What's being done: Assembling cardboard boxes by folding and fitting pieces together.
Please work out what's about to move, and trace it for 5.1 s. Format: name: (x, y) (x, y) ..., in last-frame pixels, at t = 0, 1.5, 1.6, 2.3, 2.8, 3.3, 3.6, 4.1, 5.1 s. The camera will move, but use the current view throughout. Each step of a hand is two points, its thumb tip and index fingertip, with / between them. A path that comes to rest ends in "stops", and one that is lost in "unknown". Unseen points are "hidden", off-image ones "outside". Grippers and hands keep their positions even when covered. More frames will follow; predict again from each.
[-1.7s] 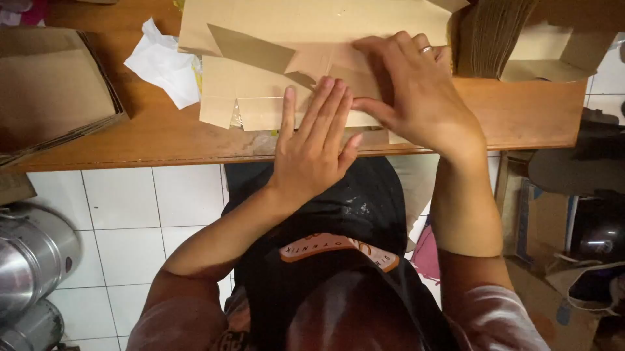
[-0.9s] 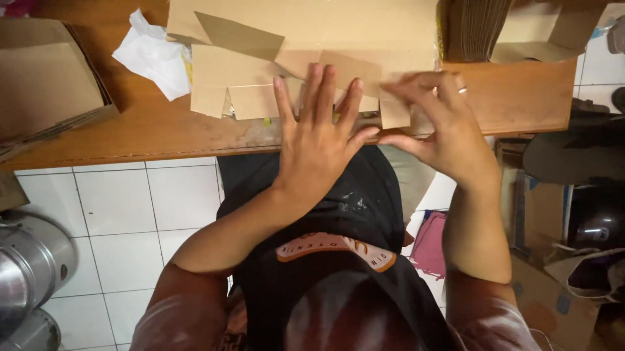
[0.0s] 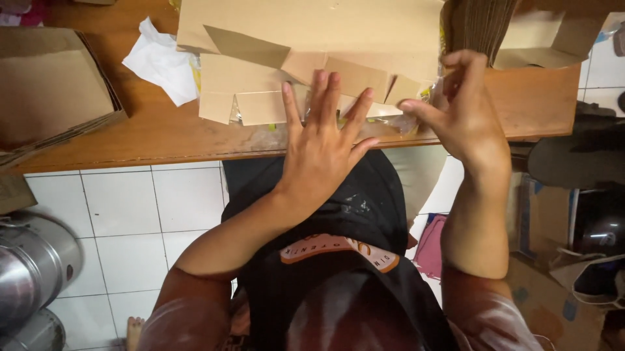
brown die-cut cardboard box blank: (317, 54) (335, 51) (334, 50) (339, 33) (341, 34) (341, 40) (338, 36) (335, 48) (384, 83)
left hand: (383, 142)/(372, 92) (290, 126)/(300, 120) (293, 125)/(299, 118) (309, 95)/(292, 68) (349, 130)/(347, 88) (299, 131)/(302, 94) (293, 125)/(298, 96) (287, 117)/(301, 127) (301, 88)/(326, 90)
right hand: (404, 105)/(447, 66) (372, 145)/(393, 90) (380, 131)/(389, 98) (381, 78)/(394, 60) (357, 112)/(377, 79) (393, 108)/(442, 77) (436, 108)/(466, 74) (399, 112)/(408, 129) (435, 133)/(443, 100)

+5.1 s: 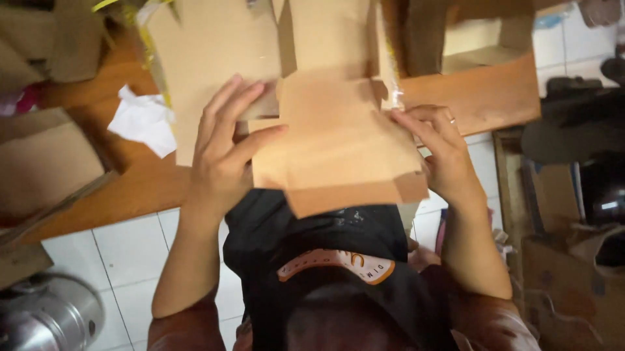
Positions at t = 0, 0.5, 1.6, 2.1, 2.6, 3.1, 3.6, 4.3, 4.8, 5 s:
brown die-cut cardboard box blank: (337, 109) (412, 187) (261, 138) (295, 110) (297, 85) (297, 85) (299, 85) (291, 72) stops
left hand: (262, 128)/(284, 126) (341, 195)/(349, 189) (217, 179)/(219, 173) (236, 156)/(233, 150) (257, 139)/(241, 152) (261, 126)/(215, 136) (274, 145)/(236, 92) (271, 125)/(250, 91) (277, 151)/(271, 125) (264, 152)/(257, 129)
right hand: (398, 143)/(397, 112) (476, 253)/(457, 190) (324, 150)/(309, 147) (363, 137)/(342, 99) (349, 130)/(355, 126) (343, 107)/(372, 89) (349, 109)/(374, 94) (317, 126)/(302, 120) (321, 142)/(315, 120) (349, 138)/(343, 121)

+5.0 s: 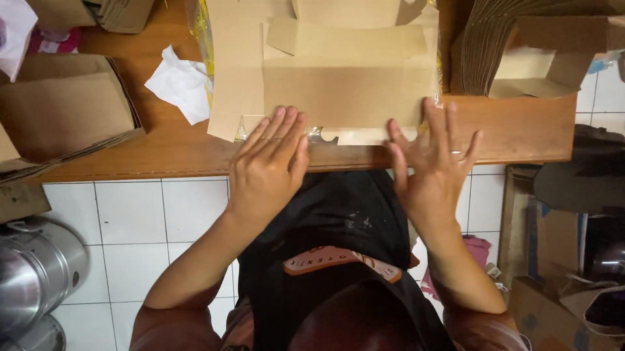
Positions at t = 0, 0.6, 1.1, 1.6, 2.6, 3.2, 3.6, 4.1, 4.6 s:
brown die-cut cardboard box blank: (349, 70) (347, 85) (347, 120) (350, 114) (349, 46) (349, 48) (348, 48) (351, 57) (401, 97)
left hand: (306, 140)/(304, 116) (266, 128)/(246, 94) (256, 131)/(301, 100) (253, 125)/(301, 103) (338, 123)/(348, 100) (300, 133)/(310, 104) (268, 119)/(265, 83) (288, 115)/(248, 61) (297, 134)/(291, 86)
right hand: (390, 144)/(387, 126) (411, 128)/(430, 123) (424, 146)/(426, 163) (400, 126)/(438, 112) (370, 101)/(395, 71) (408, 115)/(431, 84) (436, 111)/(451, 86) (424, 109)/(439, 81) (448, 132)/(469, 108)

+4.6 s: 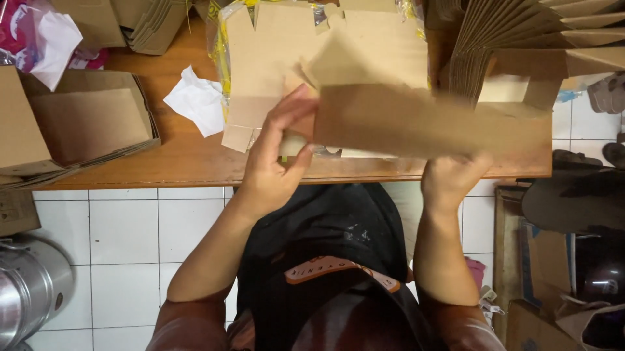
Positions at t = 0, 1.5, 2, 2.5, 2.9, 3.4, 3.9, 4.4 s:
brown die-cut cardboard box blank: (400, 112) (372, 66) (352, 62) (334, 68) (334, 66) (332, 60) (333, 63) (334, 69)
left hand: (310, 141)/(309, 96) (313, 169)/(321, 146) (359, 176)/(371, 149) (311, 162)/(309, 139) (309, 147)/(305, 134) (343, 153)/(346, 127) (349, 156)/(335, 124) (305, 147)/(304, 139)
right hand: (442, 146)/(460, 124) (419, 99)/(471, 65) (377, 161)/(361, 145) (372, 163)/(368, 137) (372, 155)/(363, 137) (357, 126)/(363, 108) (362, 146)/(389, 111) (387, 149)/(399, 121)

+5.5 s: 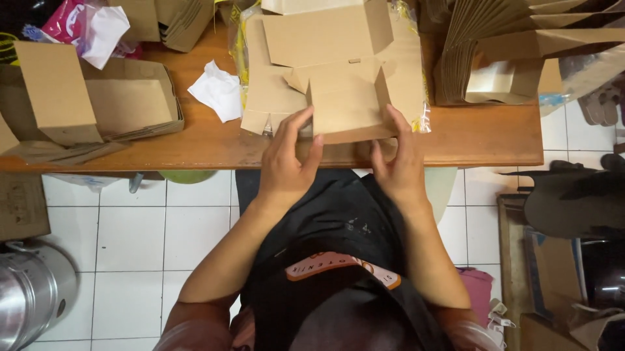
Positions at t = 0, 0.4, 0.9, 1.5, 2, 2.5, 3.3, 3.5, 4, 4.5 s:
brown die-cut cardboard box blank: (334, 66) (318, 72) (341, 84) (355, 81) (353, 83) (358, 116) (345, 61) (343, 65) (339, 46) outside
left hand: (321, 138)/(311, 106) (281, 107)/(273, 82) (286, 100)/(294, 76) (316, 82)/(304, 65) (307, 63)/(297, 30) (300, 105)/(319, 101) (312, 90)/(284, 72) (313, 92)/(284, 71) (316, 71)/(293, 50) outside
right hand: (375, 143)/(390, 106) (369, 157)/(386, 135) (402, 122)/(418, 102) (393, 60)/(403, 55) (401, 44)/(413, 43) (403, 106)/(394, 97) (377, 86)/(396, 84) (377, 87)/(398, 85) (375, 80)/(392, 85) outside

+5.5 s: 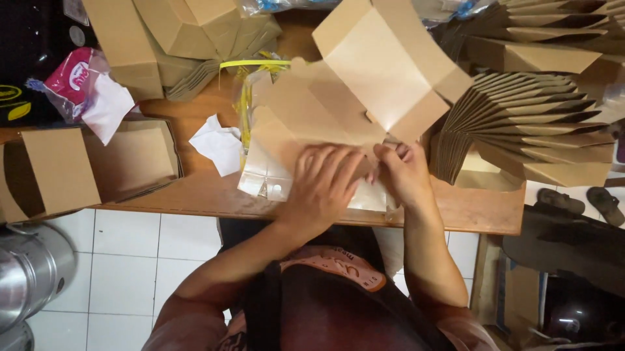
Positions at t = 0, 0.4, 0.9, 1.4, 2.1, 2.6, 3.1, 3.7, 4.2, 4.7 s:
brown die-cut cardboard box blank: (359, 98) (357, 102) (349, 99) (351, 101) (344, 96) (341, 96) (343, 95) (337, 100) (337, 100) (330, 105)
left hand: (357, 178)/(364, 150) (346, 158)/(352, 145) (345, 166)/(342, 157) (350, 170)/(344, 166) (347, 164)/(345, 152) (339, 160)/(336, 154) (342, 160)/(343, 153) (328, 154)/(334, 139) (335, 154)/(339, 139) (340, 156)/(344, 141)
right hand: (368, 147)/(370, 164) (393, 157)/(370, 133) (348, 166)/(360, 157) (350, 163)/(366, 151) (352, 153)/(366, 144) (349, 155)/(366, 146) (345, 154)/(364, 142) (352, 153)/(364, 135) (349, 155)/(357, 149) (314, 196)/(340, 137)

